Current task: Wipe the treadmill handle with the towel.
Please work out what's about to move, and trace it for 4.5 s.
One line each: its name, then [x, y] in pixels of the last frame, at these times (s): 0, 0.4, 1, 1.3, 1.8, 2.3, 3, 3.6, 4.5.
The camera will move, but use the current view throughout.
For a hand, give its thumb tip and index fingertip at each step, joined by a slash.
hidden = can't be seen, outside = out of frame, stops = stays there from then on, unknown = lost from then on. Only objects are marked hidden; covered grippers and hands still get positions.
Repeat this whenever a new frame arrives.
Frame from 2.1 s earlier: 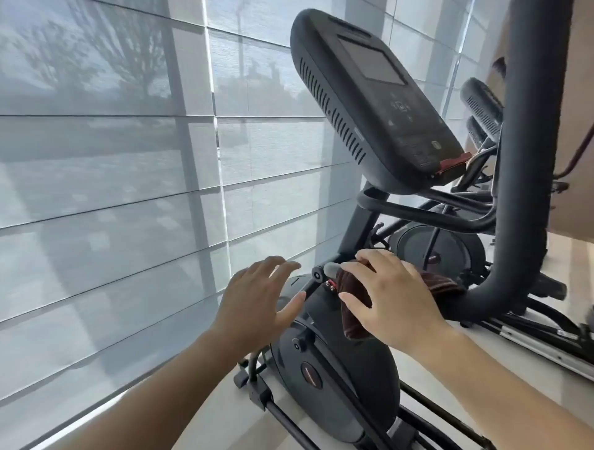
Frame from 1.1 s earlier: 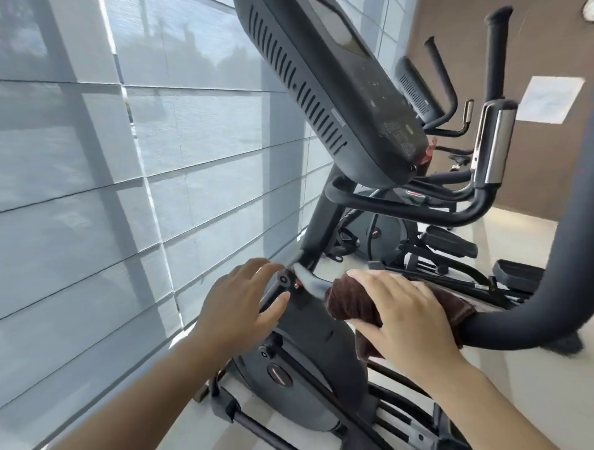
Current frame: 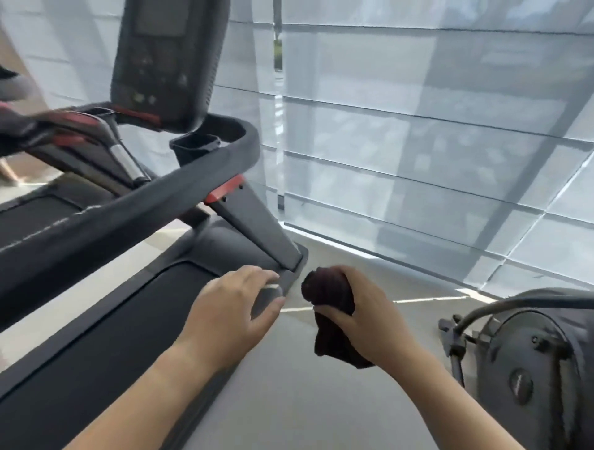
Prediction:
dark brown towel: [338, 314] outside outside outside outside outside outside [18, 250] [93, 213]
left hand: [281, 298]/[279, 279] outside outside outside outside outside [6, 239]/[41, 224] [75, 210]/[93, 207] [129, 175]/[148, 174]
right hand: [315, 306]/[324, 270] outside outside outside outside outside outside/[9, 252] [19, 232]/[60, 233] [92, 205]/[119, 201]

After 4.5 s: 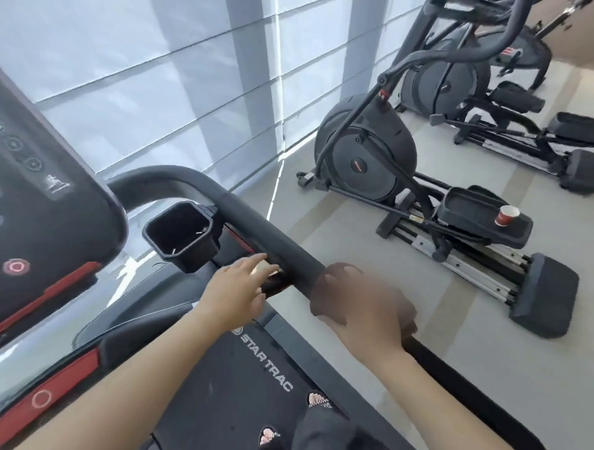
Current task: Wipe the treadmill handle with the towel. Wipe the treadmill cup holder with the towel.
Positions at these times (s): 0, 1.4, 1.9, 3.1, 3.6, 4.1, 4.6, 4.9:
dark brown towel: [353, 302] [316, 268] [316, 269] [200, 209] [190, 203] [179, 205] [173, 242] [163, 234]
left hand: [262, 292]/[276, 264] [239, 285]/[235, 288] [229, 285]/[231, 287] [132, 267]/[118, 242] [128, 273]/[110, 257] [125, 271]/[107, 251] [105, 284]/[81, 268] [105, 284]/[81, 268]
right hand: [322, 319]/[333, 282] [291, 279]/[294, 244] [294, 286]/[295, 256] [175, 225]/[166, 205] [165, 215]/[157, 199] [153, 219]/[142, 203] [155, 277]/[139, 257] [133, 242]/[126, 228]

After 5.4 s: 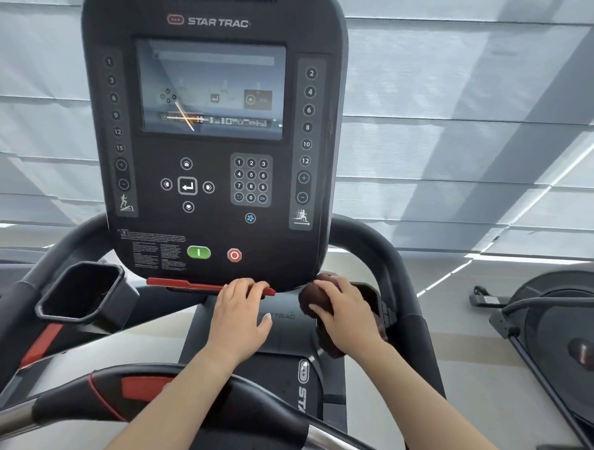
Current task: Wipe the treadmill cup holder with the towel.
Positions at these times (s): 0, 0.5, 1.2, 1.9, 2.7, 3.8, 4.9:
dark brown towel: [336, 311] [359, 341] [362, 347] [352, 341] [361, 275] [362, 287] [286, 388]
left hand: [268, 314]/[266, 286] [267, 317]/[264, 285] [267, 318]/[263, 287] [267, 318]/[265, 286] [269, 317]/[265, 284] [267, 314]/[266, 284] [209, 359]/[221, 337]
right hand: [313, 302]/[316, 279] [344, 382]/[329, 343] [332, 360]/[331, 327] [329, 365]/[327, 330] [341, 273]/[345, 247] [348, 297]/[346, 267] [268, 380]/[280, 335]

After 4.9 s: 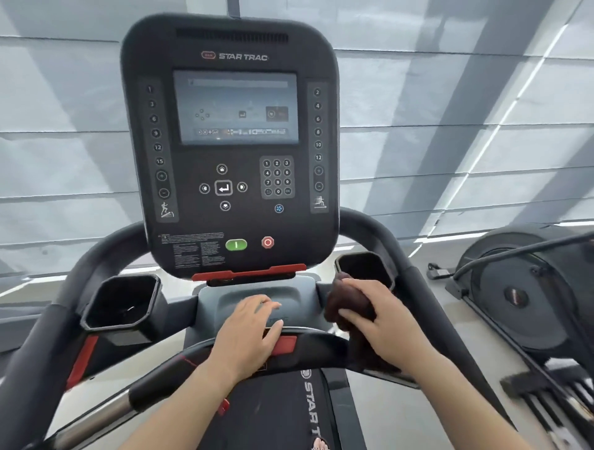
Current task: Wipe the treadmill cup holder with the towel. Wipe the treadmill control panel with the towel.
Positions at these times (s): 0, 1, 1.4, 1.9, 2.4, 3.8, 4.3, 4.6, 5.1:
dark brown towel: [355, 314] [368, 361] [406, 371] [409, 372] [372, 360] [222, 355] [124, 402] [97, 420] [84, 425]
left hand: [280, 319]/[280, 304] [311, 333]/[309, 331] [324, 337]/[319, 337] [324, 336]/[320, 336] [242, 336]/[238, 336] [145, 396]/[151, 369] outside/[6, 435] outside outside
right hand: [340, 312]/[340, 280] [347, 352]/[355, 329] [379, 369]/[382, 344] [390, 377]/[389, 347] [351, 360]/[350, 324] [184, 361]/[188, 334] [63, 432]/[71, 396] outside/[48, 416] outside/[39, 435]

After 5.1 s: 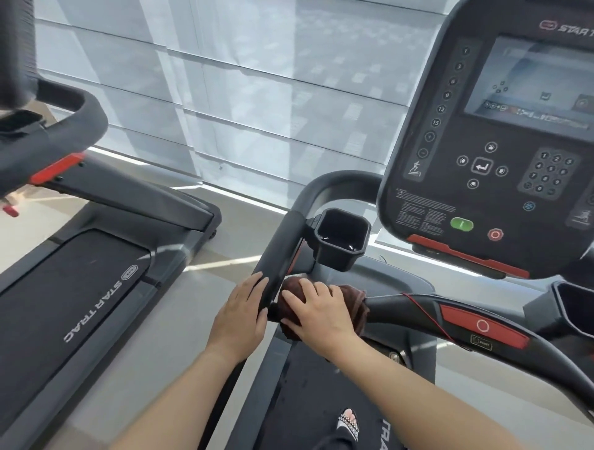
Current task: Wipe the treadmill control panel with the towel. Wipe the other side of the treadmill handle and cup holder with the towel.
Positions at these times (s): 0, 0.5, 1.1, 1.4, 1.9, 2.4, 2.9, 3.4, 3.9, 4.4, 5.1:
dark brown towel: [320, 308] [380, 310] [342, 308] [361, 311] [380, 302] [351, 221] [344, 232] [370, 235] [366, 240] [351, 249] [358, 248]
left hand: [264, 308]/[265, 277] [264, 308]/[263, 277] [266, 309]/[262, 276] [264, 309]/[263, 275] [282, 274]/[276, 246] [296, 234]/[289, 213] [295, 232]/[289, 212] [305, 227]/[303, 207] [302, 228]/[302, 208] [290, 233]/[290, 215] [290, 233]/[290, 215]
right hand: [286, 322]/[291, 297] [347, 320]/[348, 291] [311, 334]/[310, 304] [328, 315]/[328, 288] [348, 297]/[346, 273] [334, 205]/[334, 189] [320, 229]/[317, 219] [350, 227]/[351, 212] [346, 231]/[346, 216] [331, 265]/[327, 244] [340, 260]/[333, 241]

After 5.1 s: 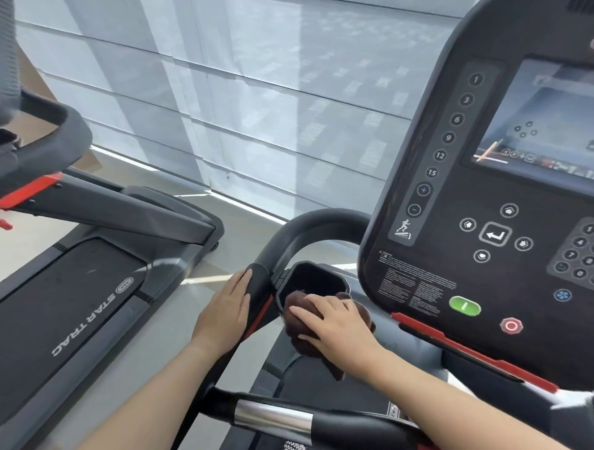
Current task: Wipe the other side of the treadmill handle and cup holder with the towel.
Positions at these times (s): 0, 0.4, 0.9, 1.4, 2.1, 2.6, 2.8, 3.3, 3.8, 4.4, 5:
dark brown towel: [325, 325] [311, 305] [235, 319] [171, 399] [177, 392] [140, 447] outside outside outside outside outside
left hand: [246, 294]/[250, 269] [242, 301]/[243, 275] [163, 428]/[161, 381] outside outside outside outside outside outside outside outside
right hand: [300, 340]/[294, 311] [298, 302]/[293, 276] [199, 318]/[202, 296] [128, 406]/[146, 366] [135, 389]/[149, 363] outside/[105, 420] outside/[101, 420] outside outside outside outside

